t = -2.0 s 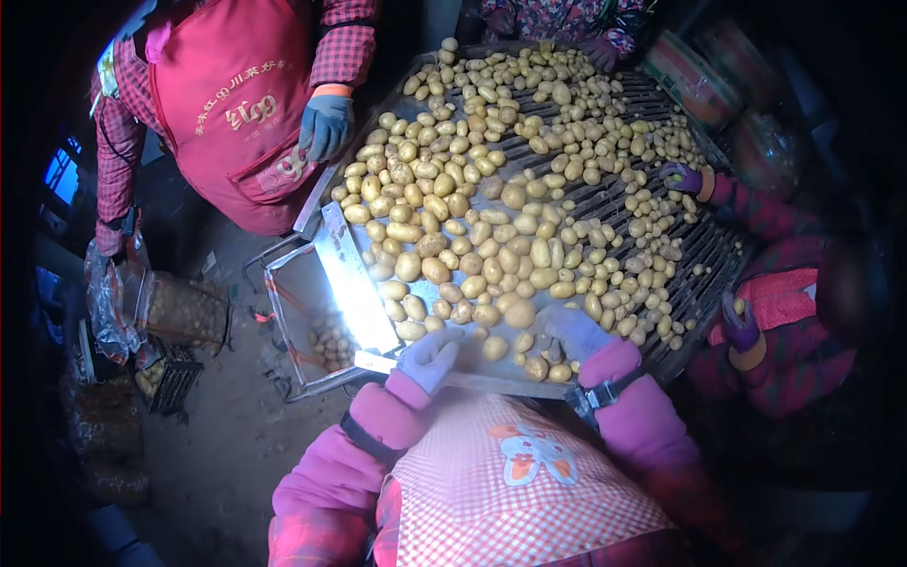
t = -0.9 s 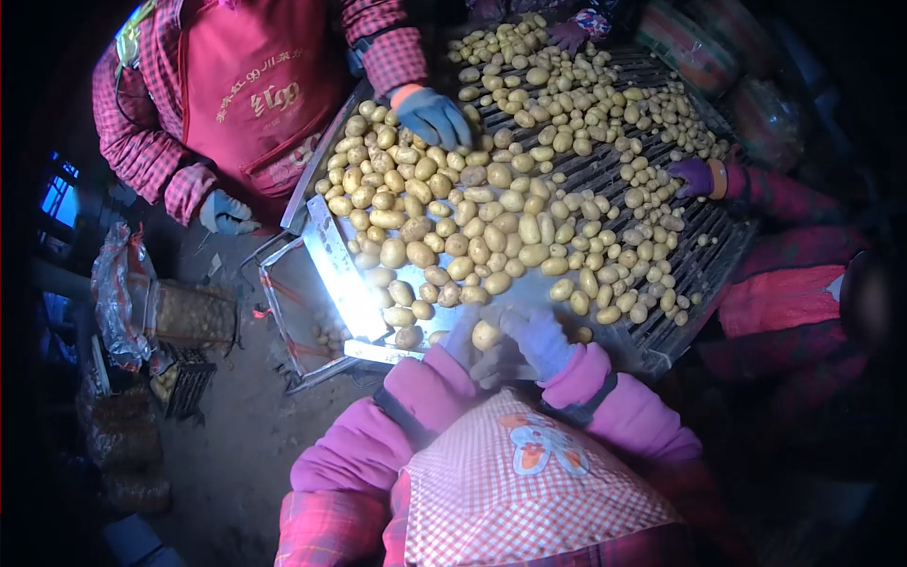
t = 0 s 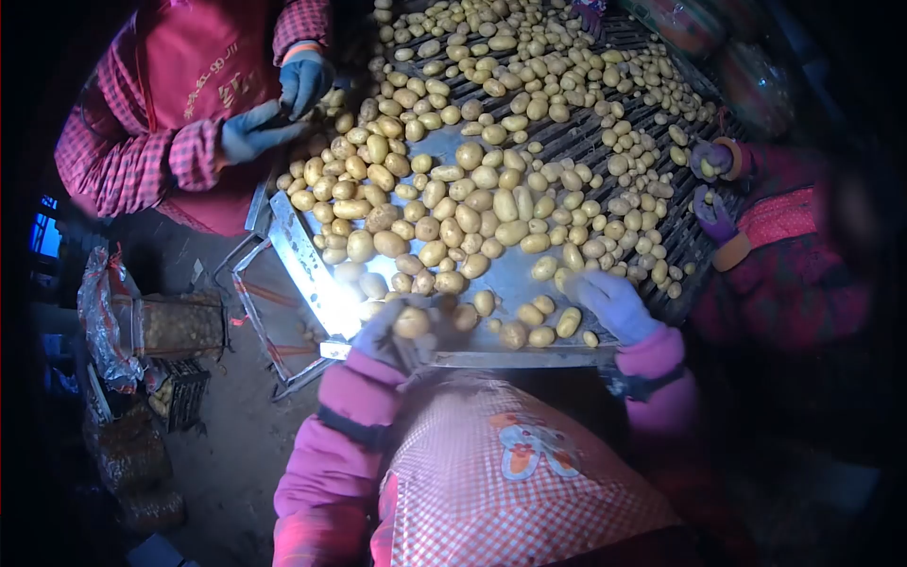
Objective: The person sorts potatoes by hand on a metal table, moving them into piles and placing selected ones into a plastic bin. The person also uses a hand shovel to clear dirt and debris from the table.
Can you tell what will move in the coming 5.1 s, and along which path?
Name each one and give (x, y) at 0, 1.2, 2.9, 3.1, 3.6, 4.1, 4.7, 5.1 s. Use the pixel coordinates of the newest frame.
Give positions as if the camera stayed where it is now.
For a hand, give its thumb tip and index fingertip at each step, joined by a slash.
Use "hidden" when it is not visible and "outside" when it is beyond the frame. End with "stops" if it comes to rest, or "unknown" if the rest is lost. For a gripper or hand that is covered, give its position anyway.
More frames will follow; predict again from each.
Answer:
handful of round yellow potatoes: (411, 323) (403, 356) (426, 309) (411, 318) (373, 346) (328, 336) (373, 302) (489, 331)
pair of round yellow potatoes: hidden hidden hidden hidden hidden hidden (418, 266) (514, 303)
left hand: (390, 302)/(414, 300) (401, 321)/(416, 296) (387, 284)/(429, 268) (377, 300)/(415, 276) (339, 326)/(378, 300) (286, 324)/(324, 291) (329, 276)/(382, 257) (464, 296)/(497, 287)
right hand: (573, 290)/(563, 283) (441, 328)/(433, 290) (459, 167)/(446, 152) (465, 172)/(453, 158) (383, 258)/(361, 244) (357, 252)/(348, 241) (428, 247)/(405, 242) (516, 310)/(510, 278)

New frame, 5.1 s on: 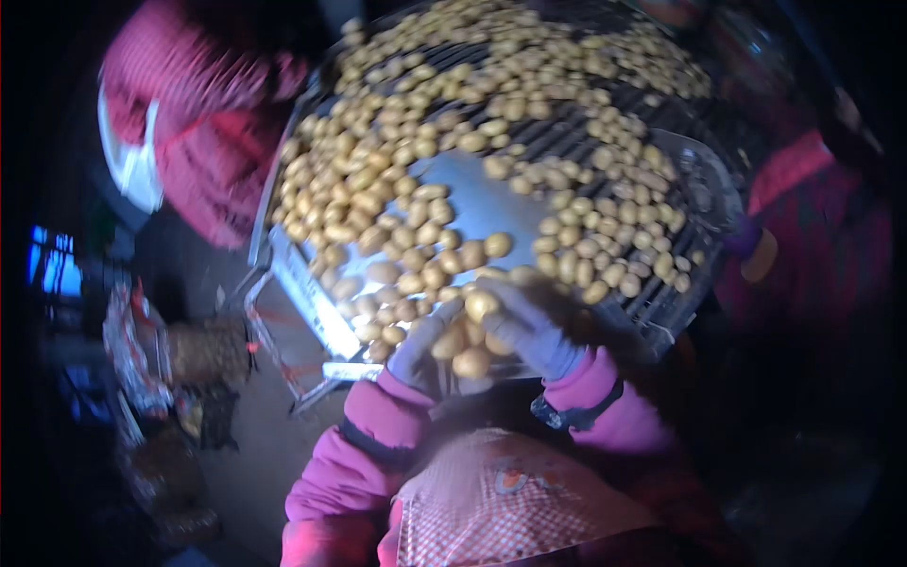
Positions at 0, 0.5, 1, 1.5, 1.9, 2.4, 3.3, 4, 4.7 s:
left hand: (430, 317)/(472, 302) (689, 433)/(683, 446) (682, 506)/(688, 498) (623, 424)/(612, 411) (537, 378)/(546, 336) (493, 254)/(497, 208) (419, 354)/(416, 316) (422, 342)/(410, 315) (425, 333)/(411, 310)
right hand: (490, 325)/(484, 293) (672, 444)/(671, 425) (686, 512)/(687, 503) (713, 437)/(711, 428) (635, 315)/(640, 307) (633, 310)/(636, 310) (632, 309)/(637, 309) (591, 325)/(592, 313) (510, 315)/(504, 285)

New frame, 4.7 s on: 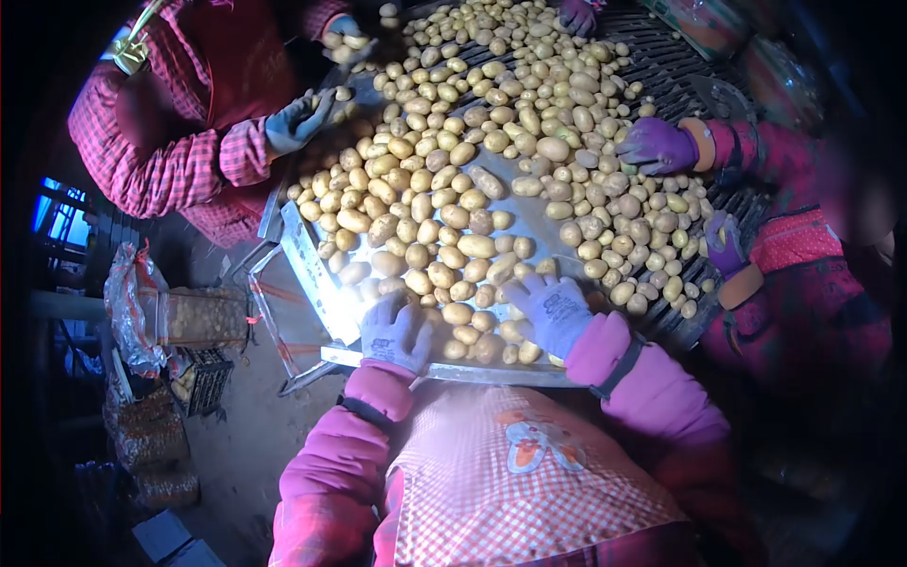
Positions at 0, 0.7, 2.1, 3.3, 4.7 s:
handful of oblong potatoes: hidden hidden (606, 306) (600, 295) (607, 334)
left hand: (427, 329)/(416, 305) (416, 334)/(413, 305) (495, 240)/(490, 212) (563, 276)/(566, 253) (563, 241)/(560, 222)
right hand: (515, 322)/(513, 291) (514, 302)/(516, 292) (609, 289)/(591, 276) (608, 270)/(574, 271) (630, 299)/(602, 290)

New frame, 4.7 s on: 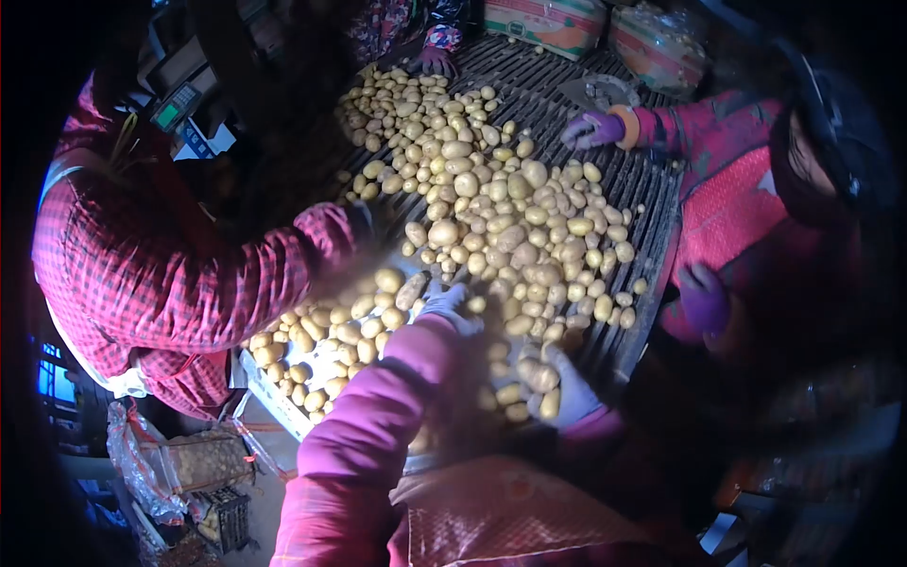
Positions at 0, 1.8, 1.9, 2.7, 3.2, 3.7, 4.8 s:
handful of oblong potatoes: (540, 386) (727, 395) (754, 388) hidden hidden hidden hidden
left hand: (475, 316)/(470, 298) (692, 419)/(700, 399) (687, 418)/(682, 402) (500, 419)/(503, 405) (383, 322)/(346, 302) (459, 418)/(455, 374) (438, 229)/(419, 220)
right hand: (550, 346)/(521, 348) (740, 398)/(735, 384) (751, 404)/(745, 384) (600, 372)/(603, 359) (585, 364)/(589, 359) stops

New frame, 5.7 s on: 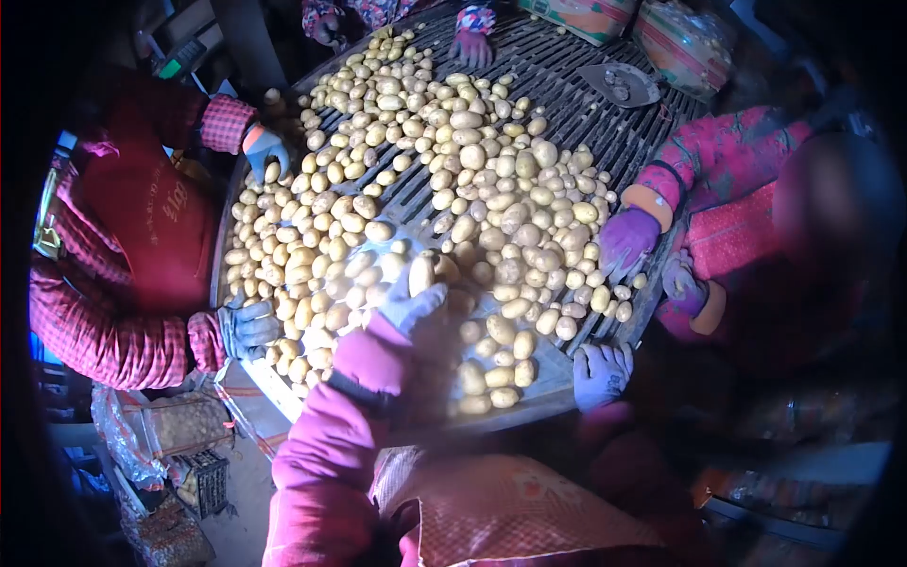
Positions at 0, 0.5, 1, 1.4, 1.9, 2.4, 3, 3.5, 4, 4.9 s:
oval yellow potato: (421, 274) (628, 409) (719, 386) hidden hidden hidden hidden hidden hidden hidden
large round potato: hidden hidden hidden hidden hidden (429, 302) (509, 380) (548, 427) (579, 463) hidden
left hand: (442, 291)/(446, 267) (626, 429)/(632, 406) (509, 420)/(511, 407) (365, 413)/(347, 394) (346, 406)/(324, 385) (348, 409)/(327, 388) (371, 408)/(352, 387) (568, 430)/(565, 422) (601, 437)/(597, 428) (503, 437)/(505, 435)
right hand: (580, 354)/(585, 351) (643, 411)/(623, 394) (688, 402)/(692, 399) (618, 357)/(607, 347) (419, 286)/(412, 261) (456, 285)/(411, 295) (532, 355)/(494, 366) (573, 415)/(567, 433) (594, 444)/(574, 438) (648, 455)/(647, 448)

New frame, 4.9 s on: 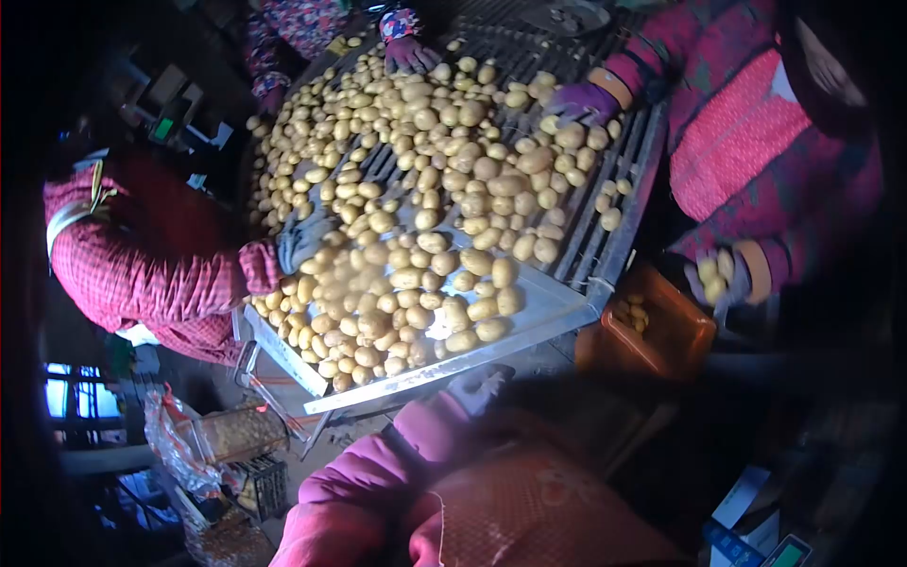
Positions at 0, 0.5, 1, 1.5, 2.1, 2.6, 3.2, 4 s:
pair of oblong yellow potatoes: hidden hidden (472, 257) (448, 283) (421, 314) (447, 344) hidden hidden
left hand: (499, 376)/(506, 377) (378, 397)/(394, 382) (346, 396)/(364, 389) (352, 391)/(368, 387) (384, 338)/(372, 306) (414, 348)/(423, 306) (524, 398)/(525, 380) (337, 377)/(326, 360)
right hand: (680, 390)/(678, 383) (465, 271)/(462, 244) (459, 263)/(458, 233) (398, 300)/(418, 269) (422, 291)/(410, 287) (461, 317)/(434, 312) (732, 416)/(724, 423) (488, 330)/(486, 326)

